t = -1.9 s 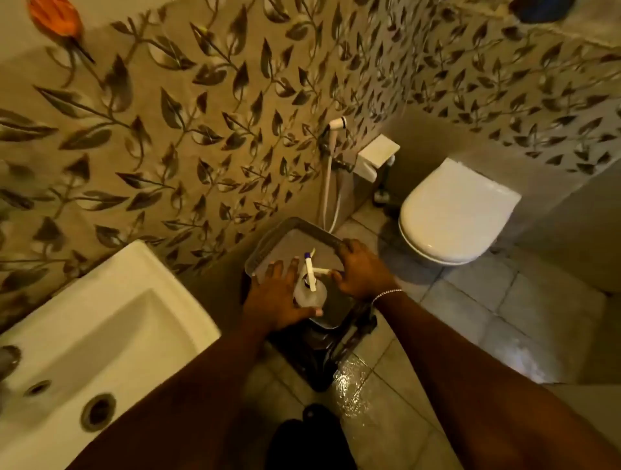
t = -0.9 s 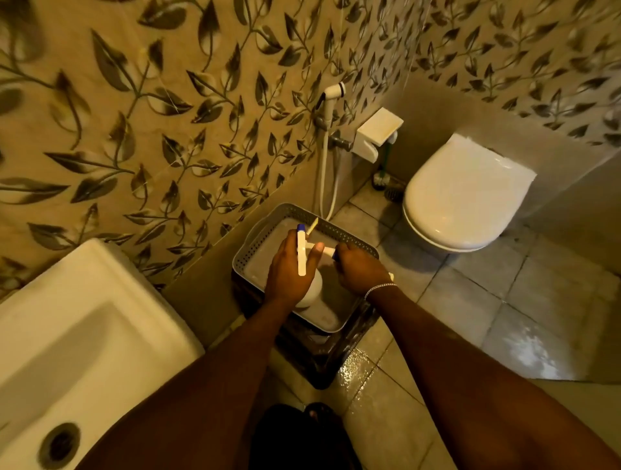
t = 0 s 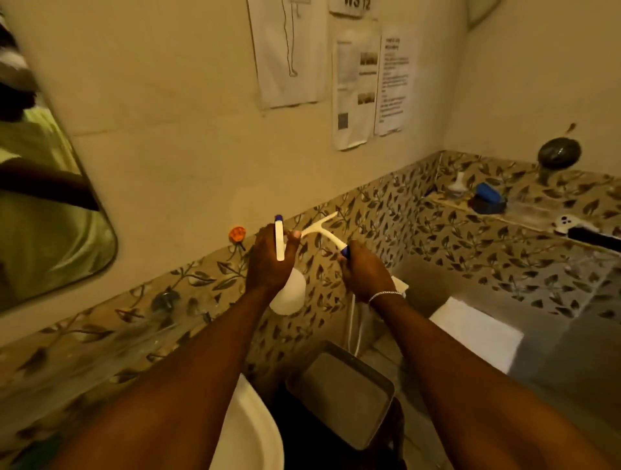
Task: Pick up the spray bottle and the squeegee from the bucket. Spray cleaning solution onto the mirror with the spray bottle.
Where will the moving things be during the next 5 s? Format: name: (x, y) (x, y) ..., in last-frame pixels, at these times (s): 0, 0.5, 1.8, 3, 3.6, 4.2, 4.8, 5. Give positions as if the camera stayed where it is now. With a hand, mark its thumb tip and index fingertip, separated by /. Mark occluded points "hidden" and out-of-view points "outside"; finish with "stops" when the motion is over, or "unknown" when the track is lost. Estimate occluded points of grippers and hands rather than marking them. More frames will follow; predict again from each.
translucent white spray bottle: (286, 279) (130, 207) outside outside outside (22, 316) outside outside
white squeegee with blue grip: (331, 236) (228, 129) outside outside outside (34, 0) outside outside
left hand: (295, 234)/(286, 238) (125, 129)/(123, 147) outside outside outside (6, 205)/(16, 224) outside outside
right hand: (339, 257)/(344, 255) (237, 165)/(249, 167) outside/(34, 11) (17, 4)/(38, 29) outside (62, 44)/(80, 62) outside outside

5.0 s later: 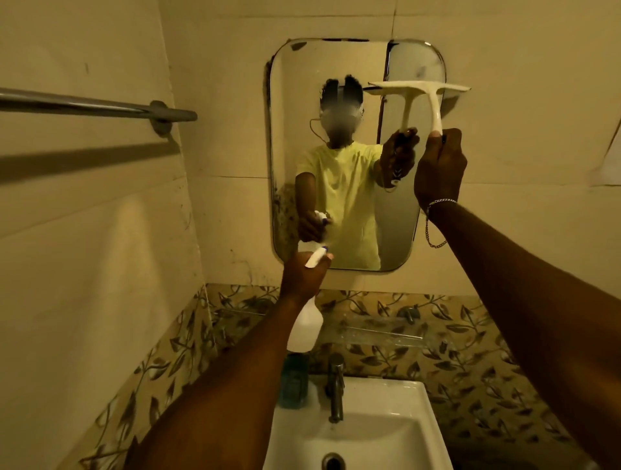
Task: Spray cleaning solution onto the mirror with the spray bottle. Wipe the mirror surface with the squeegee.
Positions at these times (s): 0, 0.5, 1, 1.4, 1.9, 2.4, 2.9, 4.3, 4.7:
translucent white spray bottle: (307, 314) (368, 335) (310, 304) (253, 277) (241, 262) (236, 276) (241, 274) (273, 263) (280, 257)
white squeegee with blue grip: (436, 111) (482, 113) (390, 86) (324, 60) (314, 99) (309, 256) (344, 151) (381, 220) (394, 48)
left hand: (328, 253)/(323, 266) (393, 273)/(384, 281) (327, 241)/(324, 253) (269, 207)/(268, 220) (250, 198)/(251, 211) (247, 209)/(247, 227) (252, 206)/(252, 223) (286, 202)/(285, 210) (293, 197)/(290, 204)
right hand: (438, 134)/(434, 141) (484, 140)/(478, 147) (393, 107)/(388, 110) (323, 76)/(333, 48) (308, 119)/(322, 92) (301, 283)/(314, 260) (342, 177)/(354, 152) (378, 248)/(388, 223) (407, 71)/(405, 46)

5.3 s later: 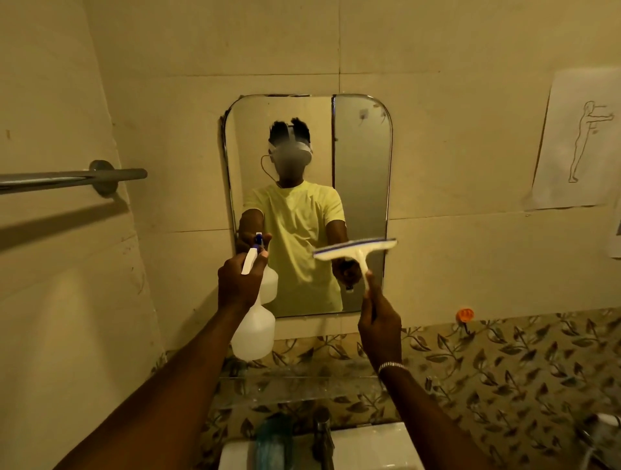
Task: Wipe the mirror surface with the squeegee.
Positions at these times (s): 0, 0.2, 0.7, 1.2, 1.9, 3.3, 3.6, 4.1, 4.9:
translucent white spray bottle: (253, 319) (248, 325) (234, 329) (200, 307) (194, 319) (204, 312) (200, 309) (212, 304) (223, 313)
white squeegee with blue grip: (364, 266) (370, 308) (340, 214) (263, 114) (293, 360) (310, 353) (312, 230) (331, 118) (352, 274)
left hand: (263, 253)/(260, 259) (259, 258)/(258, 265) (247, 259)/(246, 269) (209, 233)/(208, 253) (204, 247)/(203, 265) (215, 243)/(213, 261) (211, 238)/(211, 257) (224, 237)/(222, 254) (237, 247)/(234, 261)
right hand: (366, 295)/(372, 269) (370, 340)/(375, 315) (345, 247)/(351, 220) (262, 135)/(271, 105) (284, 384)/(296, 353) (300, 376)/(314, 349) (312, 259)/(317, 233) (336, 140)/(340, 116) (350, 305)/(354, 278)

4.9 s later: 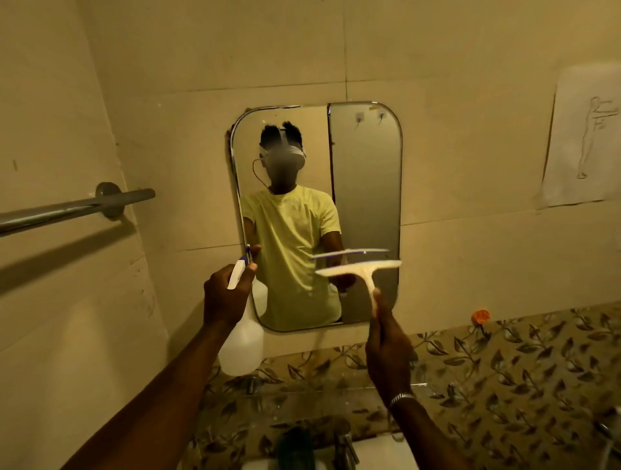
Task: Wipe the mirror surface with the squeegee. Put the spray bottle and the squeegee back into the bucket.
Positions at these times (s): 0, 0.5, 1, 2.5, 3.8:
translucent white spray bottle: (241, 332) (248, 320) (254, 328) (419, 324) outside
white squeegee with blue grip: (371, 285) (362, 110) (385, 319) (502, 265) outside
left hand: (251, 263)/(248, 277) (256, 252)/(255, 262) (259, 258)/(261, 267) (434, 256)/(428, 272) outside
right hand: (372, 316)/(374, 289) (378, 129)/(373, 107) (388, 350)/(392, 325) (514, 299)/(515, 268) outside

